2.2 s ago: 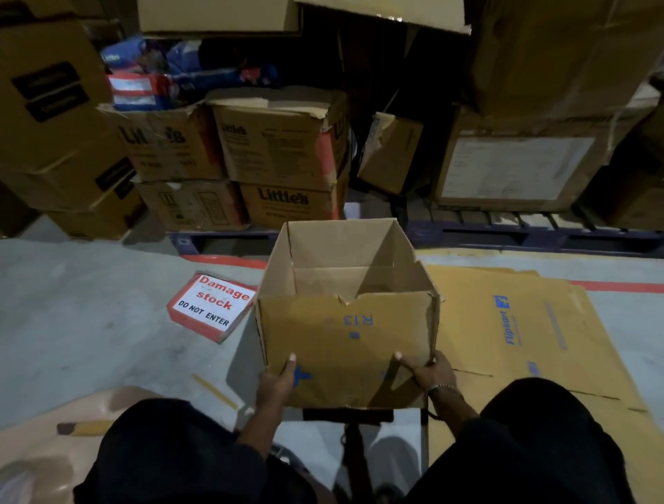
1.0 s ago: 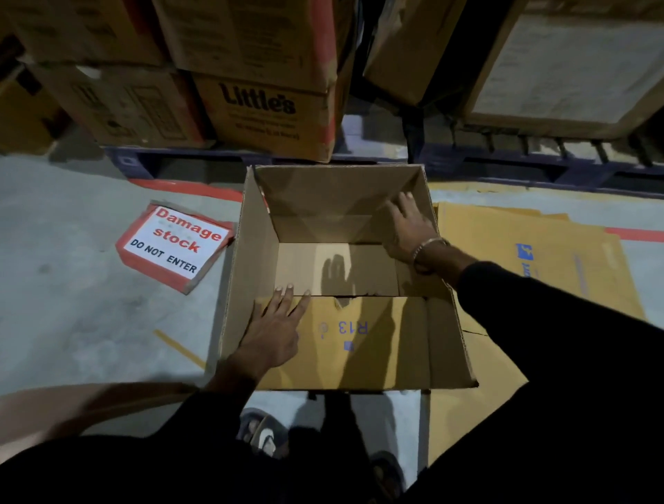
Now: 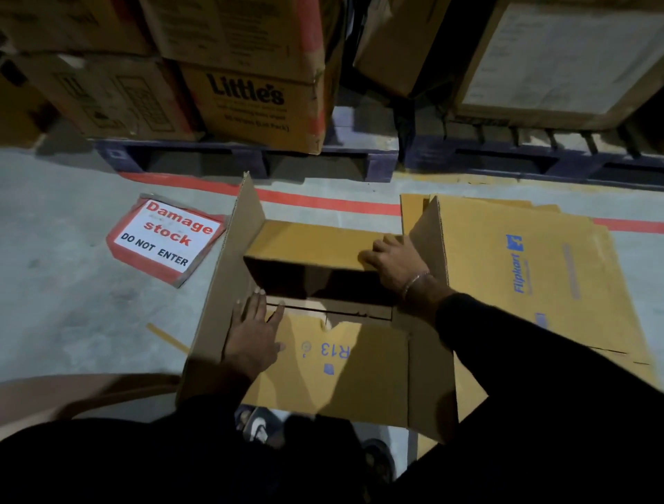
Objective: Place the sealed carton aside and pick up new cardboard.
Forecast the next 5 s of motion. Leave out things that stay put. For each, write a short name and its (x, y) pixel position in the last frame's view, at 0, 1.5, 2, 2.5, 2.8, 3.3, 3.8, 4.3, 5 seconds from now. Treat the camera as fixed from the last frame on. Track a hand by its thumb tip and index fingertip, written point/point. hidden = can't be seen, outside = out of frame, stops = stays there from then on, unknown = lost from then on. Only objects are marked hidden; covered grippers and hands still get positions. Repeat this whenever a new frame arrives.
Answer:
small brown carton with notched flap: (327, 312) (323, 314) (332, 324) (330, 313) (327, 280) (207, 208) (133, 236) (160, 243) (144, 236)
left hand: (285, 341)/(277, 297) (284, 378)/(286, 335) (293, 372)/(230, 324) (287, 337)/(236, 313) (263, 282)/(215, 256) outside outside (41, 232)/(26, 234) (125, 225)/(124, 197)
right hand: (375, 275)/(361, 254) (373, 326)/(393, 317) unknown

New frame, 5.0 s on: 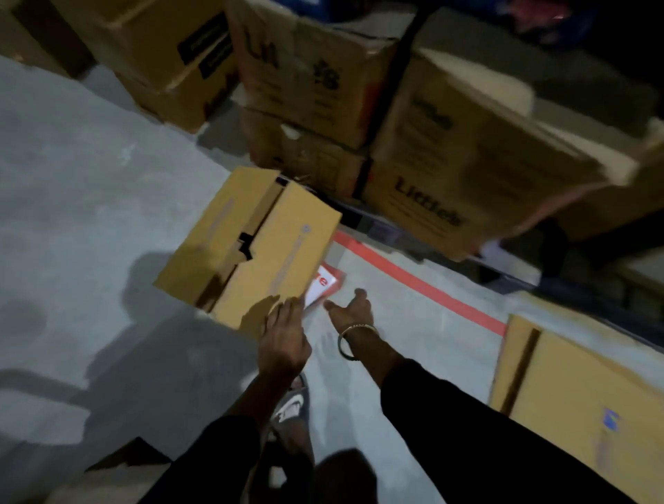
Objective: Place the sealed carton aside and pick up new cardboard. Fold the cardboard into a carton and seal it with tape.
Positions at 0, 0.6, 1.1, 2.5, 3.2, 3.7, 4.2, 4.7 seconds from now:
larger brown Flipkart carton with barcode: (591, 421) (591, 421) (591, 421) (458, 394) (448, 384) (451, 347) (446, 341) (448, 342)
left hand: (305, 342)/(306, 307) (468, 497)/(473, 461) (467, 492)/(465, 460) outside outside (455, 464)/(438, 466) (446, 390)/(432, 369) outside/(506, 473)
right hand: (330, 308)/(359, 300) (483, 495)/(506, 500) (477, 491)/(530, 496) outside outside outside outside outside

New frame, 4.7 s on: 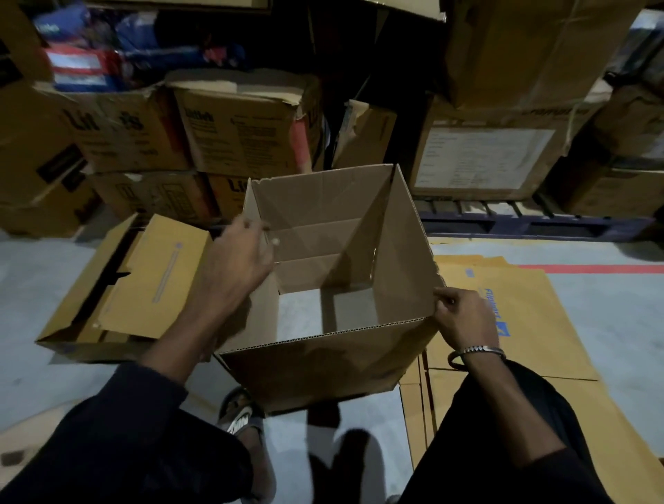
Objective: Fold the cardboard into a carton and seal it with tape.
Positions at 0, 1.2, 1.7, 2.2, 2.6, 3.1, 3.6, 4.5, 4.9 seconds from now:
larger brown Flipkart carton with barcode: (332, 286) (329, 288) (337, 283) (336, 295) (343, 296) (341, 304) (333, 307) (332, 311) (309, 333)
left hand: (278, 241)/(268, 228) (299, 344)/(301, 306) (297, 350)/(302, 316) (300, 301)/(290, 269) (340, 295)/(317, 255) (330, 340)/(328, 308) (331, 341)/(268, 311) (328, 346)/(271, 321) (171, 337)/(153, 322)
right hand: (439, 301)/(435, 291) (356, 249)/(358, 219) (355, 234)/(362, 183) (348, 309)/(359, 252) (346, 308)/(359, 262) (401, 269)/(428, 243) (368, 343)/(392, 308) (367, 344)/(418, 321) (229, 284)/(263, 269)

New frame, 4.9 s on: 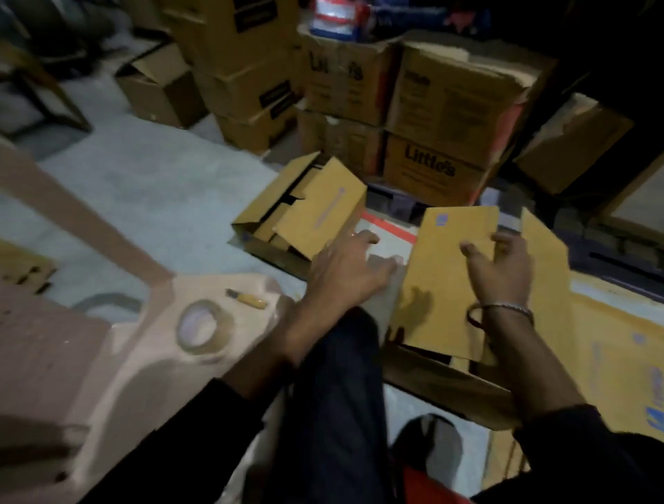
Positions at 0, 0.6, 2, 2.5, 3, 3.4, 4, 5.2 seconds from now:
larger brown Flipkart carton with barcode: (477, 312) (458, 297) (505, 307) (484, 299) (484, 297) (489, 295) (484, 297) (481, 297)
roll of packing tape: (204, 327) (203, 318) (486, 300) (487, 308) (500, 317) (495, 313) (491, 311) (494, 300)
small knife with yellow handle: (247, 298) (238, 296) (554, 300) (510, 320) (514, 318) hidden hidden (518, 328)
left hand: (384, 261)/(365, 244) (232, 336)/(218, 298) (492, 275)/(492, 276) (490, 284)/(492, 287) (510, 296)/(511, 297) (503, 297)/(507, 289) (520, 305)/(485, 281) (503, 313)/(501, 307)
right hand: (437, 240)/(462, 238) (242, 297)/(251, 285) (554, 315)/(563, 316) (514, 333)/(521, 330) (514, 329)/(532, 342) (512, 290)/(508, 295) (495, 285)/(496, 289) (506, 210)/(508, 212)

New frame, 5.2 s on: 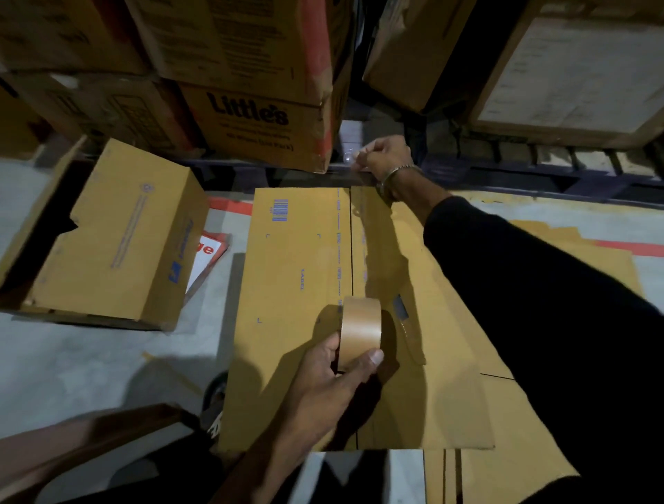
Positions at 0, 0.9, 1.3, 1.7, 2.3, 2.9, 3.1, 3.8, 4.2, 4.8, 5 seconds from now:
roll of packing tape: (360, 333) (361, 327) (366, 328) (360, 325) (368, 373) (370, 425) (367, 440) outside (360, 500) (366, 479) outside
left hand: (374, 355)/(372, 339) (372, 355)/(372, 343) (382, 346)/(383, 338) (372, 346)/(373, 335) (376, 382)/(378, 375) (382, 438)/(379, 415) (378, 457)/(373, 427) outside (354, 481)/(341, 459) (364, 466)/(354, 454) (356, 475)/(359, 496)
right hand: (357, 161)/(360, 164) (351, 169)/(358, 177) (347, 207)/(359, 188) (352, 257)/(359, 215) (352, 267)/(363, 222) (347, 323)/(368, 263) (344, 347)/(364, 282) (340, 348)/(362, 283) (344, 415)/(357, 350) (353, 449)/(352, 365) (347, 446)/(351, 363)

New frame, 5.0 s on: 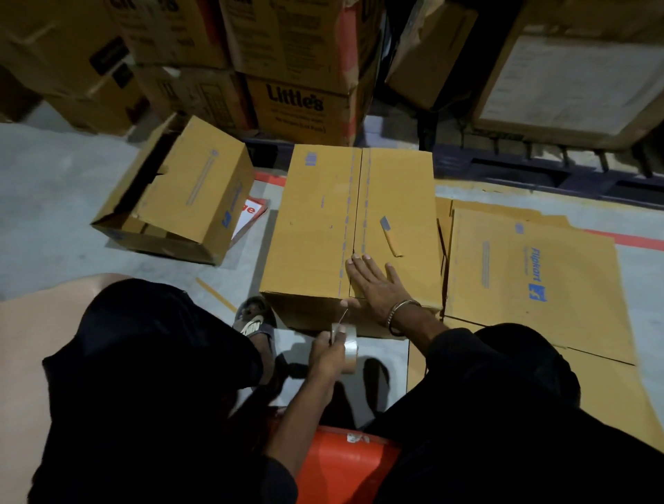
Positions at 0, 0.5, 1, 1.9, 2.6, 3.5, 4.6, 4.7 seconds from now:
roll of packing tape: (344, 348) (345, 353) (352, 362) (351, 362) (351, 361) (344, 366) (307, 349) (292, 335)
small knife with yellow handle: (391, 237) (390, 232) (389, 253) (356, 311) (346, 318) (375, 306) (352, 286) (352, 287)
left hand: (346, 324)/(347, 341) (345, 328)/(339, 347) (350, 333)/(350, 333) (347, 331)/(349, 330) (342, 327)/(343, 325) (347, 337)/(348, 335) (316, 310)/(316, 312) (309, 298)/(310, 302)
right hand: (342, 298)/(351, 260) (386, 239)/(399, 233) (391, 267)/(394, 264) (371, 321)/(363, 307) (357, 317)/(344, 305) (394, 323)/(394, 314) (335, 314)/(365, 279) (342, 315)/(366, 279)

